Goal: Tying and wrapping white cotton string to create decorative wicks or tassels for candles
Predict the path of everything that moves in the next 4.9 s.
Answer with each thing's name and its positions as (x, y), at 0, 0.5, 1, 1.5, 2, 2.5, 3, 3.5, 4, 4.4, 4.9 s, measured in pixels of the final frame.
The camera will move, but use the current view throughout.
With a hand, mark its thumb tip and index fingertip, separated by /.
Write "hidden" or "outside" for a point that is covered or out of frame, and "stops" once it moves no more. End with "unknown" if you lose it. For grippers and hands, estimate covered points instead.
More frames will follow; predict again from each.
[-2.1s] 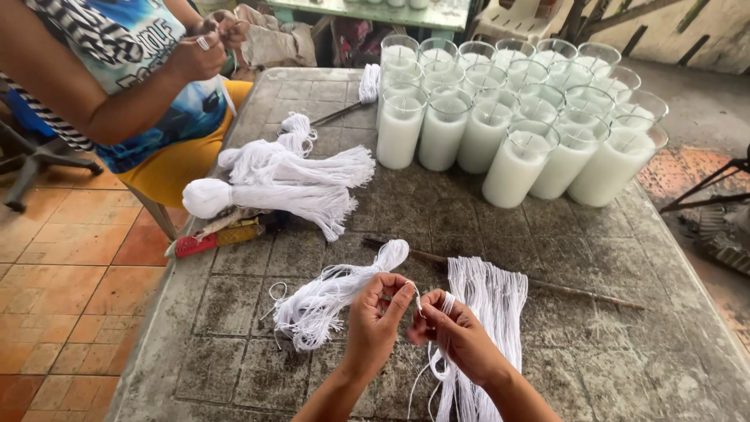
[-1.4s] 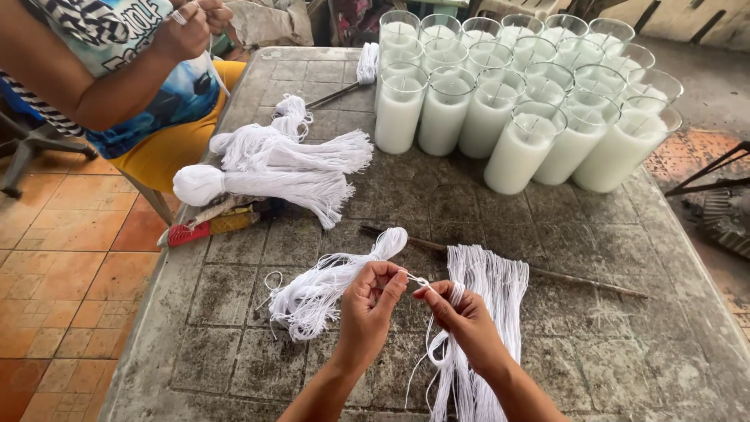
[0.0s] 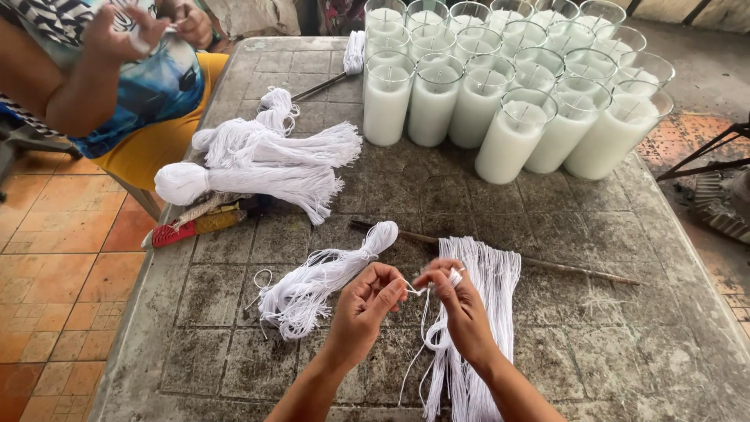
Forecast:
knotted bundle of looped white string: (322, 277) (322, 277) (322, 277) (322, 277) (322, 277) (322, 277) (322, 277) (322, 277) (322, 277) (299, 295) (303, 309)
thin hank of white strings: (438, 326) (438, 331) (432, 317) (440, 311) (437, 331) (461, 298) (478, 287) (479, 282) (458, 287) (425, 296) (435, 302)
left hand: (401, 286)/(405, 292) (410, 297)/(404, 306) (395, 290)/(391, 291) (407, 279)/(404, 273) (438, 302)/(433, 297) (399, 282)/(409, 305) (338, 252)/(356, 278) (299, 244)/(319, 263) (362, 266)/(371, 261) (374, 263)/(375, 250) (379, 278)/(383, 265)
right hand: (437, 276)/(416, 288) (427, 293)/(425, 301) (421, 293)/(406, 289) (462, 276)/(427, 279) (470, 269)/(433, 246) (506, 254)/(480, 227) (547, 244)/(525, 214) (551, 240)/(530, 212) (499, 241)/(484, 263) (452, 261)/(430, 266) (426, 266)/(423, 260)

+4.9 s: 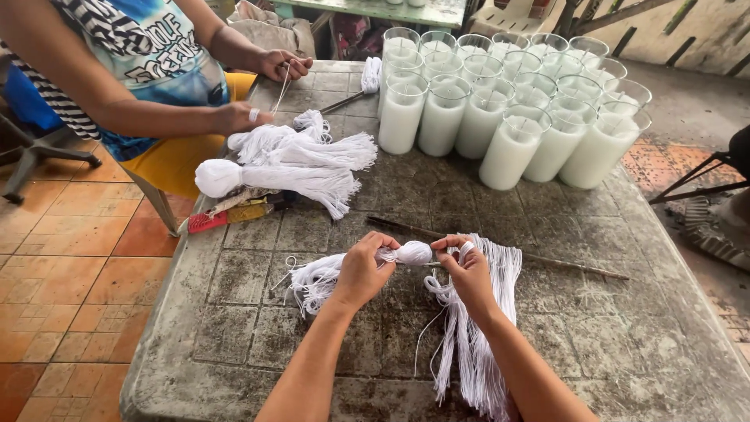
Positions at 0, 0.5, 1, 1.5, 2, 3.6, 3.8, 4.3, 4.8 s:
thin hank of white strings: (443, 285) (442, 286) (627, 277) (524, 288) (459, 246) (600, 266) (561, 297) (495, 294) (472, 281)
left hand: (392, 264)/(396, 252) (396, 273)/(403, 264) (390, 266)/(395, 256) (385, 255)/(386, 240) (388, 254)/(392, 242) (382, 251)/(381, 236) (391, 251)/(400, 225) (402, 287)/(405, 282) (381, 286)/(376, 278)
right hand: (435, 253)/(432, 247) (420, 266)/(420, 259) (641, 233)/(643, 221) (446, 251)/(445, 238) (426, 244)/(427, 240) (619, 233)/(616, 244) (463, 284)/(461, 283) (513, 233)/(517, 230) (402, 296)/(404, 281)

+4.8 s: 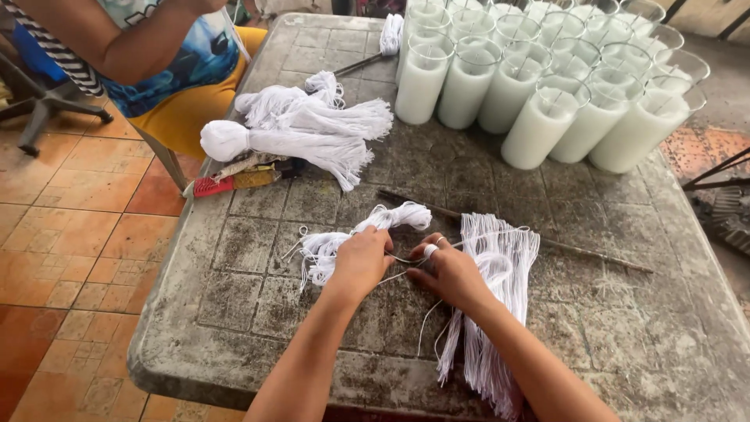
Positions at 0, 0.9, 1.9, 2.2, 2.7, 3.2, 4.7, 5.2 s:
thin hank of white strings: (486, 264) (488, 259) (482, 266) (480, 267) (468, 246) (538, 267) (460, 277) (455, 279)
left hand: (391, 263)/(386, 254) (382, 274)/(374, 281) (381, 283)/(370, 284) (385, 288)/(376, 290) (434, 241)/(445, 225) (373, 210)/(377, 214) (425, 242)/(426, 243) (430, 238)/(433, 238)
right hand: (412, 274)/(415, 259) (420, 268)/(434, 261) (405, 288)/(406, 271) (405, 290)/(406, 272) (431, 253)/(431, 243) (534, 201)/(538, 206) (436, 244)/(438, 242) (432, 251)/(435, 247)

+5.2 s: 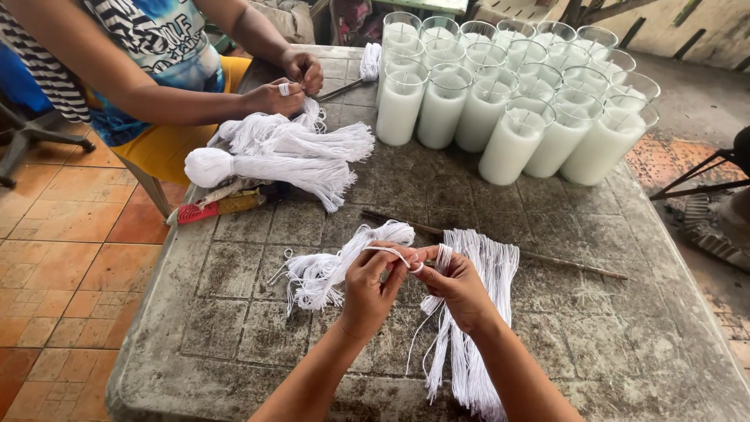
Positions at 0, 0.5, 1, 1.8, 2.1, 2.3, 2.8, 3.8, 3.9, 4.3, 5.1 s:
thin hank of white strings: (436, 295) (436, 292) (438, 291) (429, 298) (429, 303) (429, 306) (431, 301) (431, 285) (433, 288) (432, 285) (454, 281)
left hand: (409, 256)/(412, 256) (410, 256)/(401, 249) (426, 275)/(416, 267) (413, 261)/(412, 256) (414, 263)/(417, 247) (415, 263)/(414, 252) (400, 253)/(398, 252) (412, 269)/(412, 255) (405, 266)/(403, 252) (402, 252)/(401, 248) (381, 238)/(383, 231)
right hand: (413, 268)/(417, 264) (416, 264)/(416, 260) (425, 256)/(422, 254) (420, 265)/(416, 265) (425, 256)/(422, 263) (422, 257)/(422, 262) (418, 259)/(423, 267) (411, 268)/(408, 265) (412, 267)/(412, 271) (421, 268)/(419, 284) (485, 233)/(473, 244)

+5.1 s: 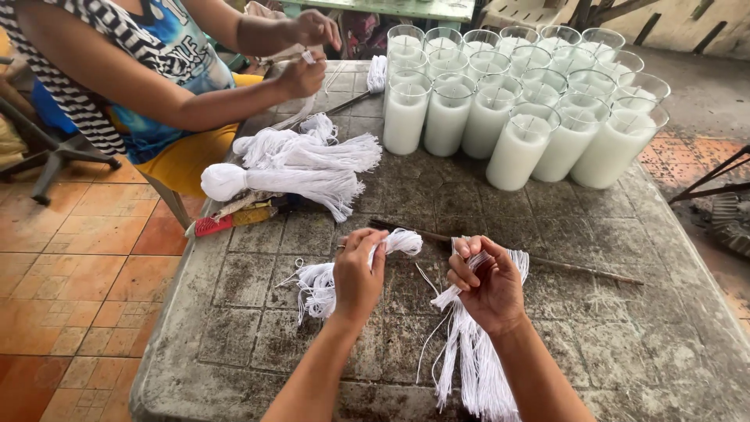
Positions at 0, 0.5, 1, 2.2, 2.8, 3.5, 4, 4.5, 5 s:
knotted bundle of looped white string: (330, 275) (341, 281) (331, 279) (341, 286) (355, 275) stops
thin hank of white strings: (457, 287) (453, 293) (446, 295) (493, 298) (491, 302) (481, 285) (484, 284) (484, 282) (462, 284)
left hand: (385, 246)/(386, 239) (401, 268)/(400, 263) (391, 262)/(391, 257) (407, 261)/(414, 238) (395, 293)/(398, 286) (397, 293)/(397, 290) (407, 305)/(398, 307) (399, 316)/(393, 315) (429, 280)/(440, 258)
right hand: (487, 239)/(474, 251) (464, 241)/(456, 251) (427, 258)/(430, 260) (461, 330)/(457, 294) (519, 245)/(522, 238) (429, 316)/(436, 308) (428, 310)/(433, 298) (426, 311)/(430, 294) (437, 276)/(437, 268)

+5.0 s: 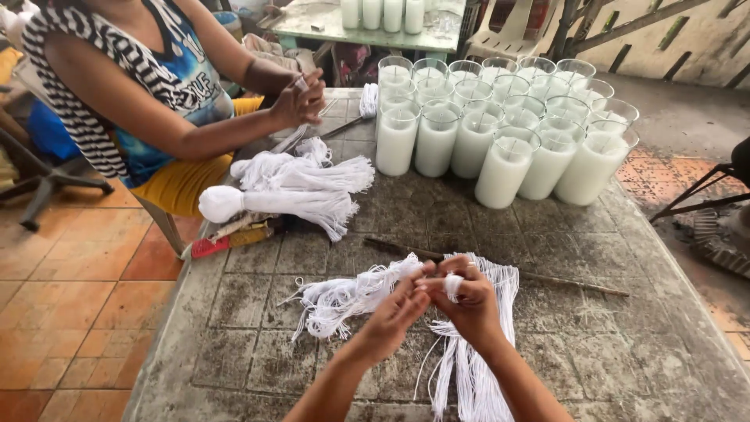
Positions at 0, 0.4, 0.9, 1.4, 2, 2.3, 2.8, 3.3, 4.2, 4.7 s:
thin hank of white strings: (452, 299) (492, 312) (449, 320) (425, 302) (429, 314) (441, 311) (420, 314) (421, 317) (419, 323) (419, 325)
left hand: (420, 295)/(431, 274) (363, 265)/(364, 265) (402, 288)/(403, 293) (398, 285)/(396, 284) (423, 297)/(418, 299) (435, 312)/(426, 306) (410, 280)/(411, 281) (418, 288)/(414, 289) (402, 280)/(403, 285) (387, 270)/(392, 276)
right hand: (427, 292)/(428, 283) (519, 238)/(532, 227) (410, 266)/(407, 261) (412, 289)/(412, 287) (427, 277)/(428, 279) (426, 276)/(432, 274) (411, 287)/(416, 281) (417, 285)/(416, 285) (423, 280)/(419, 292) (415, 289)/(416, 292)

